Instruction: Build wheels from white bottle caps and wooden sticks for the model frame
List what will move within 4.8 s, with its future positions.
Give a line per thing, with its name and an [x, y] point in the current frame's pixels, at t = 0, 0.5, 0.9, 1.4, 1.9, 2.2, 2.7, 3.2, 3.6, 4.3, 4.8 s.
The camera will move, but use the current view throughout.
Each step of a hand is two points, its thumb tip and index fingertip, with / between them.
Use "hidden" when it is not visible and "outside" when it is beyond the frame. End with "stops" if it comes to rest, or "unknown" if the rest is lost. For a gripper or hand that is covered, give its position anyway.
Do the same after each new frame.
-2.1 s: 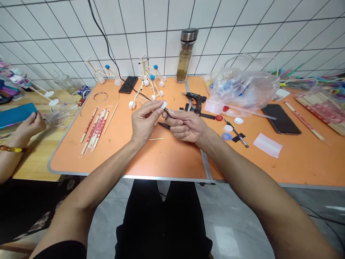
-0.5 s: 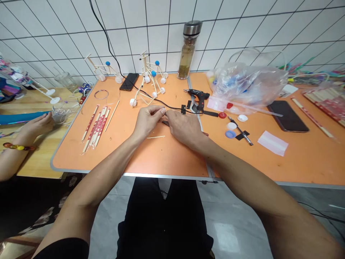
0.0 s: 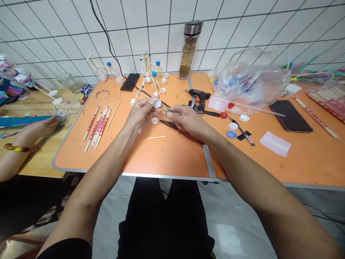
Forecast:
white bottle cap: [157, 103] [155, 101] [149, 98] [151, 99] [159, 103] [162, 105] [165, 106] [165, 106] [167, 104] [165, 106] [167, 107]
purple thread snips: [169, 110] [177, 109] [170, 118] [178, 121] stops
short thin wooden stick: [157, 137] [157, 137] [157, 137] [154, 135] [166, 106] [168, 107] [169, 107] [169, 107] hidden hidden hidden
left hand: [159, 97]/[159, 99] [153, 93]/[156, 97] [149, 91]/[152, 95] [149, 93]/[152, 99] [158, 100]/[160, 101] [162, 102]/[164, 103] [163, 103]/[164, 103] [166, 102]/[165, 103] [169, 106]/[169, 103] [167, 108]/[169, 103] [168, 109]/[171, 106]
right hand: [163, 113]/[174, 120] [168, 115]/[173, 117] [169, 122]/[171, 121] [163, 131]/[159, 134] [171, 110]/[168, 112] [172, 110]/[171, 112] [172, 111]/[171, 112] [174, 111]/[171, 113] [173, 111]/[171, 113] [169, 111]/[168, 115] [170, 111]/[169, 116]

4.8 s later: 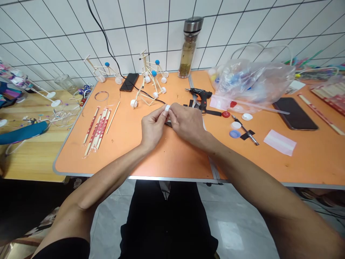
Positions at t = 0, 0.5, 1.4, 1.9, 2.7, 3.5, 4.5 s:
white bottle cap: [168, 108] [167, 108] [150, 97] [146, 96] [144, 96] [147, 98] [148, 100]
purple thread snips: [179, 122] [179, 122] [179, 122] [179, 122] [179, 122] [179, 122] [175, 115]
translucent white bottle cap: [156, 121] [156, 121] [156, 121] [156, 121] [158, 121] [160, 127] [160, 127]
left hand: [169, 109]/[172, 106] [171, 109]/[169, 105] [147, 92]/[149, 91] [141, 88]/[147, 90] [140, 89]/[144, 89] [144, 96]/[149, 93] [147, 95]/[150, 94]
right hand: [171, 112]/[170, 116] [171, 110]/[170, 117] [162, 136]/[166, 141] [161, 122]/[163, 121] [159, 120]/[160, 122] [186, 110]/[183, 111] [183, 122]/[180, 116]

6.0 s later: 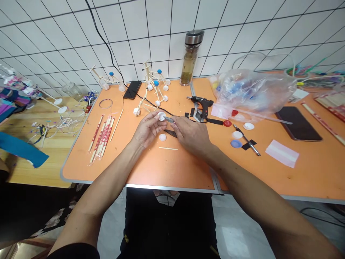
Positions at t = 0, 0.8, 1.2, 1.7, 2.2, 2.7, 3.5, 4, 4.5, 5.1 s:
left hand: [162, 115]/[163, 112] [166, 116]/[165, 114] [168, 117]/[167, 114] [165, 119]/[165, 113] [164, 120]/[165, 115] [166, 119]/[166, 115] [167, 119]/[168, 115] [165, 120]/[167, 117] [167, 117]/[170, 110] [168, 119]/[170, 114]
right hand: [173, 124]/[172, 122] [173, 124]/[173, 123] [174, 125]/[173, 123] [168, 123]/[166, 127] [171, 124]/[168, 123] [169, 123]/[166, 125] [170, 125]/[169, 127] [170, 127]/[168, 128] [169, 122]/[168, 124] [168, 124]/[168, 128]

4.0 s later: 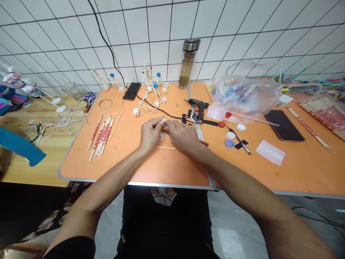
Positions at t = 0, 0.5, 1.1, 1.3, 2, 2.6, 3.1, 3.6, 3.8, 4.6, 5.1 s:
left hand: [164, 120]/[166, 117] [166, 117]/[169, 110] [166, 119]/[168, 114] [166, 118]/[168, 113] [165, 117]/[169, 112] [167, 119]/[168, 113] [166, 119]/[168, 113] [167, 118]/[168, 113] [167, 118]/[167, 114] [169, 119]/[165, 118] [167, 117]/[165, 115]

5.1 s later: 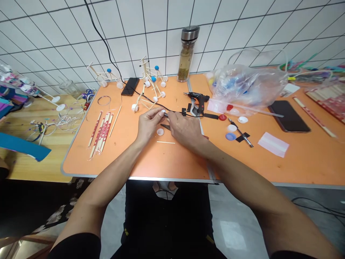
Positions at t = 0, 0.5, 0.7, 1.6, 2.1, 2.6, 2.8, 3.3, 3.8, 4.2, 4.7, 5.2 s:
left hand: [166, 111]/[164, 109] [165, 110]/[164, 105] [161, 107]/[160, 106] [157, 103]/[160, 105] [160, 106]/[161, 104] [164, 109]/[163, 104] stops
right hand: [172, 120]/[170, 118] [165, 114]/[163, 121] [167, 117]/[164, 116] [169, 118]/[168, 115] [169, 117]/[169, 114] [164, 114]/[164, 120] [166, 118]/[165, 118] [164, 115]/[165, 119] [164, 115]/[165, 120] [166, 115]/[165, 118] [165, 114]/[167, 120] [164, 114]/[164, 123]

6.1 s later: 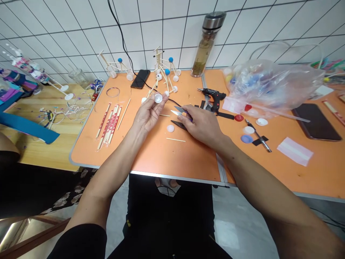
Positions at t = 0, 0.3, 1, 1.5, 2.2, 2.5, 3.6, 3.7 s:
white bottle cap: [158, 98] [159, 99] [159, 99] [170, 105] [174, 108] [175, 106] [179, 108] [179, 108]
purple thread snips: [181, 112] [181, 116] [186, 119] hidden hidden hidden hidden hidden
short thin wooden stick: [176, 140] [176, 140] [171, 136] [177, 110] [177, 109] [178, 108] hidden hidden
left hand: [153, 96]/[157, 90] [155, 97]/[158, 92] [155, 97]/[157, 93] [166, 102]/[170, 100] [172, 104]/[174, 106] [174, 102]/[176, 104] [178, 111]/[181, 105] [181, 110]/[181, 105]
right hand: [180, 116]/[179, 112] [186, 117]/[187, 118] [178, 134]/[176, 137] [181, 112]/[179, 113] [180, 111]/[181, 113] stops

